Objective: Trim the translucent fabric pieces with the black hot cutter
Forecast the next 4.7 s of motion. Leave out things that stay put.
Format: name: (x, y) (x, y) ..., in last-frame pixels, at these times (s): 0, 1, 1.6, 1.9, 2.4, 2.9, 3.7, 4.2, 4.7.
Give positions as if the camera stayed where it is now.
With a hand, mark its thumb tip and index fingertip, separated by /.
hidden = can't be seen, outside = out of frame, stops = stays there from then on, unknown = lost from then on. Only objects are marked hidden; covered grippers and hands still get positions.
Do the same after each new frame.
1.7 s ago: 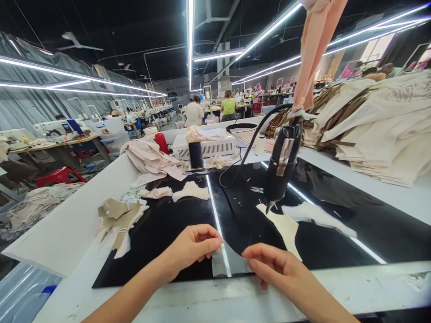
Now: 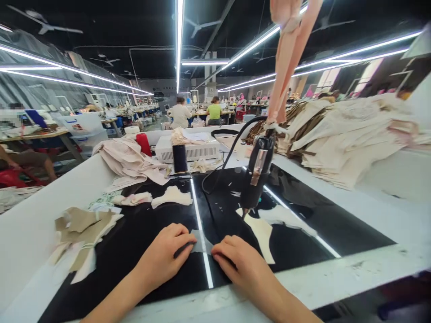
translucent fabric piece: hidden (267, 215) (268, 215) (282, 212) (327, 213) (209, 265) (202, 249) (204, 251) (204, 261)
left hand: (190, 245)/(198, 246) (191, 244)/(197, 240) (190, 244)/(196, 240) (190, 245)/(196, 239) (189, 243)/(196, 237) (198, 264)/(203, 264) (191, 235)/(185, 250) (186, 229)/(179, 246) (186, 242)/(186, 255)
right hand: (218, 253)/(212, 260) (265, 216)/(266, 212) (267, 211)/(270, 208) (283, 198)/(284, 196) (337, 188)/(327, 193) (207, 250)/(204, 255) (218, 244)/(221, 261) (222, 253)/(239, 278) unknown

